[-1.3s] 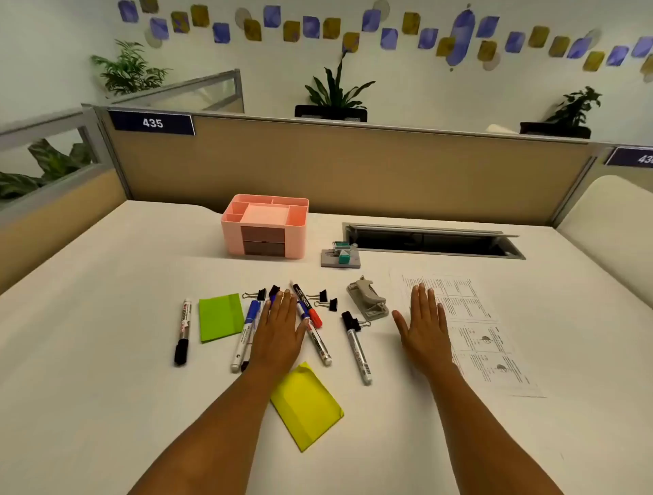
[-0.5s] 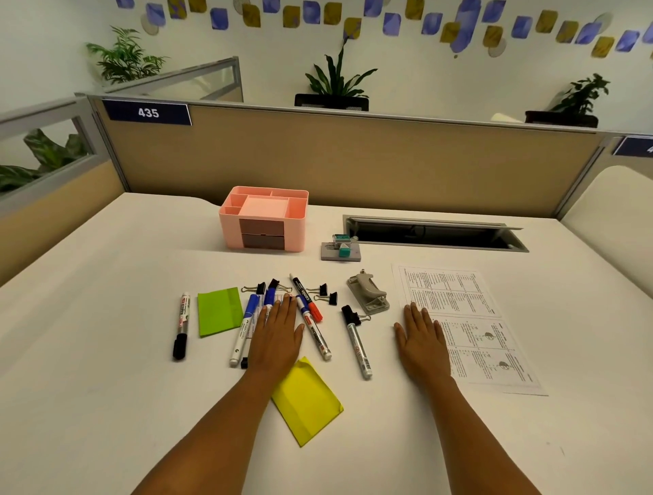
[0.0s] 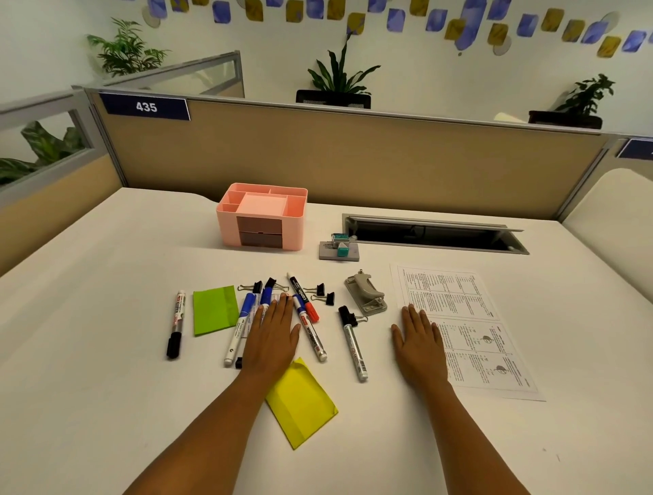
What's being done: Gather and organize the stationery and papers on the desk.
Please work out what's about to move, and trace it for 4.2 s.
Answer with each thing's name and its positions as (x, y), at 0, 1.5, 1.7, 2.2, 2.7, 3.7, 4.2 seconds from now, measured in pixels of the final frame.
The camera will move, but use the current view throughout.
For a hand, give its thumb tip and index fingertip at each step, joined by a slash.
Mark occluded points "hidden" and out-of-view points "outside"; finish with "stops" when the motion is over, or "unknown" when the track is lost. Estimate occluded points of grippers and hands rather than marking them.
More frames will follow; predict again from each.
green sticky note pad: (214, 309) (204, 298) (201, 297) (164, 293) (121, 294) (123, 288) (93, 284)
yellow sticky note pad: (301, 403) (301, 403) (301, 403) (265, 418) (290, 415) (228, 361) (171, 354)
black-capped white marker: (175, 325) (175, 325) (175, 325) (139, 320) (95, 320) (92, 297) (63, 312)
blue-capped white marker: (239, 329) (243, 309) (238, 309) (196, 309) (153, 304) (147, 318) (130, 294)
blue-capped white marker: (265, 298) (265, 298) (265, 298) (214, 321) (164, 321) (163, 320) (130, 312)
black-capped white marker: hidden (276, 332) (276, 332) (242, 332) (189, 327) (178, 323) (133, 313)
blue-capped white marker: (309, 329) (309, 329) (305, 328) (246, 325) (196, 319) (185, 316) (142, 311)
red-capped marker: (303, 299) (303, 299) (302, 298) (249, 295) (198, 290) (188, 288) (164, 279)
black-capped grey marker: (353, 344) hidden (324, 316) hidden hidden (208, 315) (172, 302)
grey hole punch: (365, 293) (352, 286) (335, 288) (274, 285) (222, 279) (217, 282) (217, 282)
large black binder clip: hidden (248, 362) (248, 362) (235, 374) (210, 378) (174, 374) (131, 368)
black binder clip: (318, 290) (318, 290) (314, 289) (258, 277) (211, 270) stops
black binder clip: (329, 298) (329, 298) (316, 297) (249, 288) (218, 283) (117, 267) (117, 267)
black binder clip: (255, 288) (255, 288) (255, 288) (231, 287) (180, 286) (177, 285) (160, 274)
black binder clip: (270, 283) (270, 283) (270, 283) (238, 282) (188, 278) (186, 277) (170, 268)
small printed pack with orange tabs: hidden (254, 312) (254, 312) (197, 321) (139, 323) (75, 274) (75, 274)
left hand: (298, 320)/(287, 290) (250, 315)/(243, 287) (243, 314)/(237, 288) (203, 306)/(199, 283) (165, 296)/(158, 280) (145, 297)/(144, 284) (144, 294)/(142, 282)
right hand: (396, 326)/(408, 304) (332, 308)/(342, 292) (312, 308)/(324, 294) (253, 307)/(259, 291) (201, 302)/(209, 283) (178, 367)/(182, 329) (158, 315)/(163, 294)

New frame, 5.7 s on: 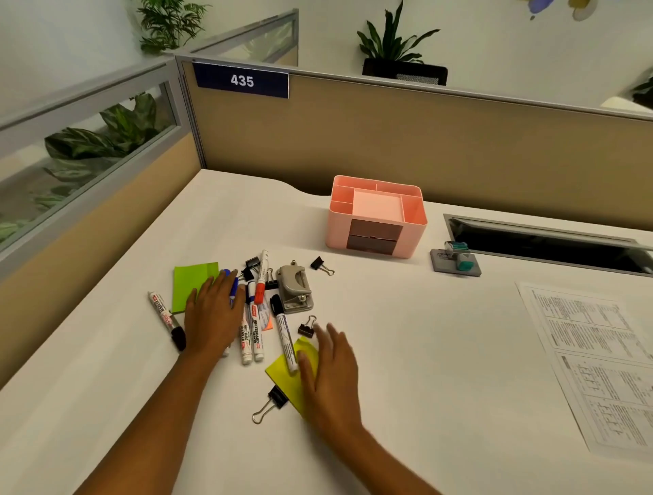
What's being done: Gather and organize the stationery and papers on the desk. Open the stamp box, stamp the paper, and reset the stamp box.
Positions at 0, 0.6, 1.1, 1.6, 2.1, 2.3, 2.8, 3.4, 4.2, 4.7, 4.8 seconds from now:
green sticky note pad: (193, 284) (196, 285) (178, 288) (161, 288) (157, 283) (157, 283) (157, 283) (157, 283) hidden hidden hidden
yellow sticky note pad: (292, 376) (284, 383) (273, 382) (257, 378) (245, 365) stops
black-capped white marker: (167, 320) (170, 320) (163, 324) (157, 328) (159, 333) (159, 333) (159, 333) hidden hidden hidden hidden
blue-capped white marker: (232, 296) (221, 305) (207, 311) (185, 315) (186, 318) (186, 318) (186, 318) hidden hidden hidden hidden
blue-capped white marker: (234, 293) (230, 312) (217, 313) (195, 316) (194, 326) (194, 326) (194, 326) (194, 326) hidden hidden hidden
black-capped white marker: (245, 332) (240, 313) (228, 311) (207, 314) (212, 329) (212, 329) (212, 329) hidden hidden hidden hidden
blue-capped white marker: (255, 322) (251, 311) (239, 312) (219, 311) (224, 328) (224, 328) (224, 328) hidden hidden hidden hidden
red-capped marker: (261, 278) (261, 278) (249, 276) (229, 271) stops
black-capped grey marker: (284, 333) (284, 333) (271, 355) (248, 353) (238, 327) stops
grey hole punch: (294, 287) (285, 276) (274, 279) (263, 281) (253, 284) stops
large black binder clip: (274, 399) (258, 407) (244, 414) (244, 414) (244, 414) (244, 414) (244, 414) hidden hidden hidden hidden
black binder clip: (306, 329) (306, 329) (290, 331) (274, 334) stops
black binder clip: (319, 264) (303, 262) (290, 260) (280, 259) (271, 259) stops
black binder clip: (248, 274) (248, 273) (232, 276) (215, 275) (220, 275) (220, 275) hidden hidden hidden hidden hidden
black binder clip: (252, 262) (253, 262) (240, 262) (230, 259) stops
teal and metal stamp: (460, 255) (460, 255) (460, 255) (460, 255) (460, 255) (460, 255) (460, 255) (459, 252) (499, 241) hidden hidden
left hand: (239, 288)/(231, 270) (337, 277)/(334, 256) (302, 274)/(302, 255) (281, 262)/(281, 254) (339, 275)/(345, 267) (371, 280)/(376, 270) (442, 278)/(436, 262) (454, 273)/(434, 246) stops
right hand: (301, 350)/(315, 319) (347, 309)/(350, 295) (301, 317)/(309, 296) (279, 311)/(286, 288) (394, 285)/(390, 277) (434, 274)/(431, 267) (475, 265)/(477, 258) (453, 255)/(467, 246) (508, 225)/(507, 217) (462, 274)/(460, 244) (461, 277)/(459, 248)

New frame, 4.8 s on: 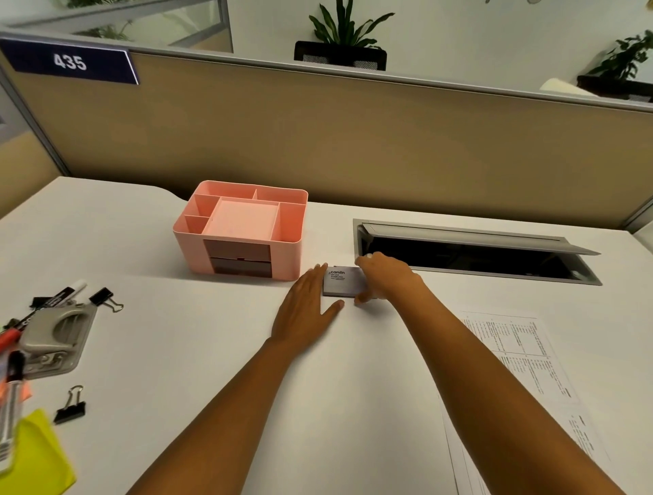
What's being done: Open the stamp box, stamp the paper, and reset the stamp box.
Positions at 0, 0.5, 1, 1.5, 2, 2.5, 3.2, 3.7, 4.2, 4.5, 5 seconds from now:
teal and metal stamp: hidden hidden hidden hidden hidden (363, 262) (355, 269) stops
left hand: (342, 296)/(321, 259) (336, 294)/(320, 259) (337, 293)/(318, 257) (334, 290)/(319, 257) (333, 291)/(330, 264) (333, 292)/(332, 268) (334, 291)/(328, 265) stops
right hand: (355, 302)/(358, 263) (353, 296)/(356, 265) (355, 268)/(356, 257) (358, 254)/(357, 250) (360, 242)/(359, 233) (360, 243)/(358, 236) (349, 262)/(354, 240) (348, 275)/(353, 251) (351, 259)/(357, 244) (351, 276)/(360, 250) (350, 273)/(360, 249)

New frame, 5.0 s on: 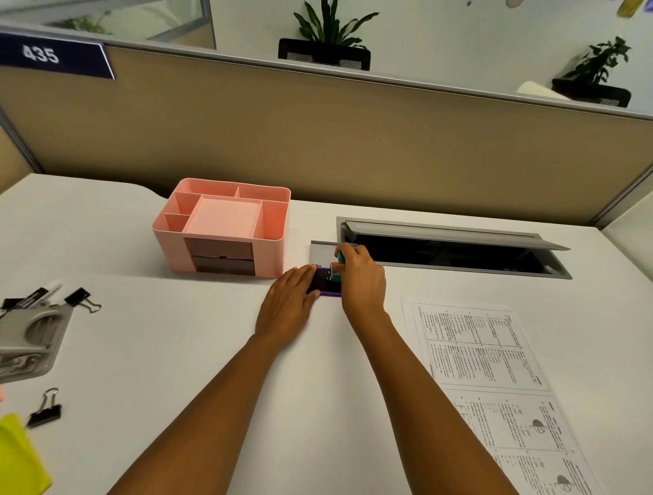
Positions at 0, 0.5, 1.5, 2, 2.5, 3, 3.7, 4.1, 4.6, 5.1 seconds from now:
teal and metal stamp: (337, 266) (336, 267) (344, 265) (395, 259) (445, 289) (558, 410) outside outside outside outside
left hand: (317, 288)/(311, 263) (317, 288)/(311, 263) (316, 287)/(311, 262) (317, 288)/(311, 262) (330, 328)/(324, 294) (415, 429)/(409, 384) (494, 476)/(484, 430) (517, 471)/(505, 424) (519, 477)/(508, 427) (521, 479)/(509, 427)
right hand: (333, 270)/(343, 246) (330, 274)/(341, 250) (349, 255)/(358, 234) (409, 268)/(400, 269) (465, 298)/(448, 288) (591, 411)/(578, 404) outside outside outside outside/(636, 481)

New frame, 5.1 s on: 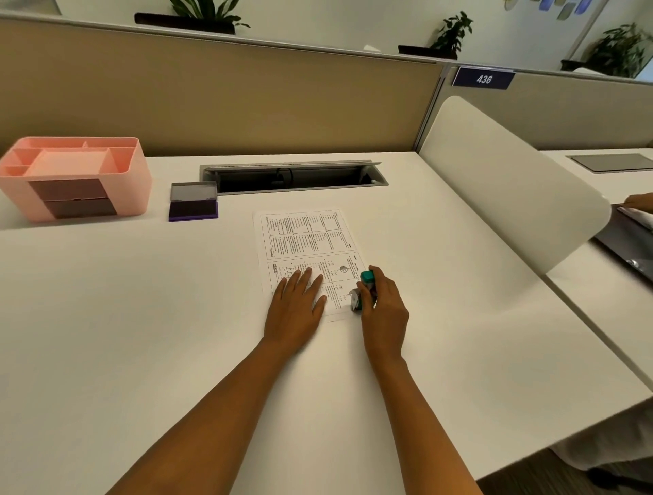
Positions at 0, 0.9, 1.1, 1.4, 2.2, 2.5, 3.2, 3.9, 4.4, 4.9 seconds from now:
teal and metal stamp: (361, 292) (361, 290) (364, 293) (366, 300) (410, 265) (386, 255) (269, 223) (211, 178) (220, 185) (227, 191)
grey-lidded stamp ink pad box: (193, 204) (193, 204) (193, 204) (193, 204) (193, 204) (193, 204) (193, 204) (193, 204) (186, 201) (178, 198)
left hand: (322, 294)/(318, 269) (322, 294)/(318, 270) (321, 294)/(318, 270) (321, 294)/(318, 270) (321, 293)/(317, 270) (320, 292)/(318, 268) (215, 258)/(214, 244) (190, 232)/(172, 211) (196, 218)/(173, 196) (192, 217)/(173, 197)
right hand: (364, 285)/(374, 267) (365, 284)/(371, 268) (366, 289)/(375, 273) (367, 302)/(379, 283) (428, 270)/(418, 268) (401, 259)/(390, 257) (276, 201)/(274, 208) (214, 184)/(205, 166) (194, 179)/(201, 174) (194, 187)/(203, 180)

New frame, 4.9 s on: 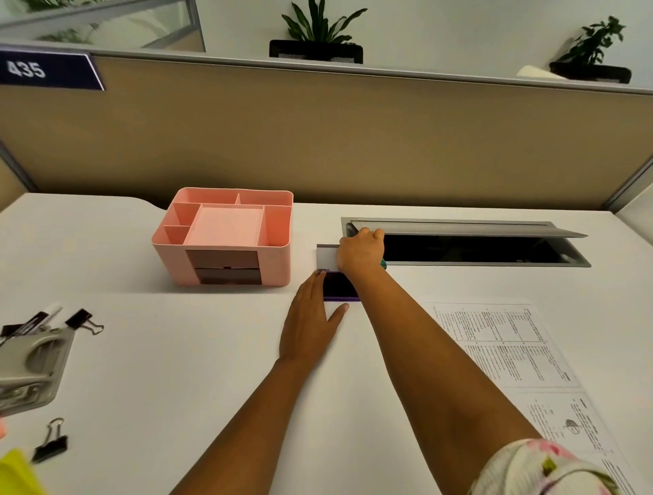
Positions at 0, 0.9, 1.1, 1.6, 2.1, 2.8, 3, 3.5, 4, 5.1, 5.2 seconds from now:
teal and metal stamp: (383, 263) (367, 239) (367, 252) (401, 283) (390, 265) (349, 274) (348, 277) (349, 272) (349, 273) (319, 317) (319, 317)
left hand: (345, 300)/(322, 268) (342, 295)/(309, 258) (343, 295)/(308, 257) (339, 295)/(314, 261) (338, 296)/(315, 261) (340, 294)/(316, 262) (338, 293)/(316, 262) (335, 294)/(316, 262) (335, 296)/(313, 265) (131, 405)/(148, 378) (87, 411)/(105, 384)
right hand: (345, 255)/(353, 245) (356, 253)/(357, 231) (354, 269)/(355, 248) (381, 292)/(386, 279) (383, 271)/(394, 248) (338, 284)/(348, 272) (338, 289)/(345, 277) (341, 288)/(345, 275) (343, 293)/(348, 277) (166, 398)/(173, 375) (121, 419)/(130, 390)

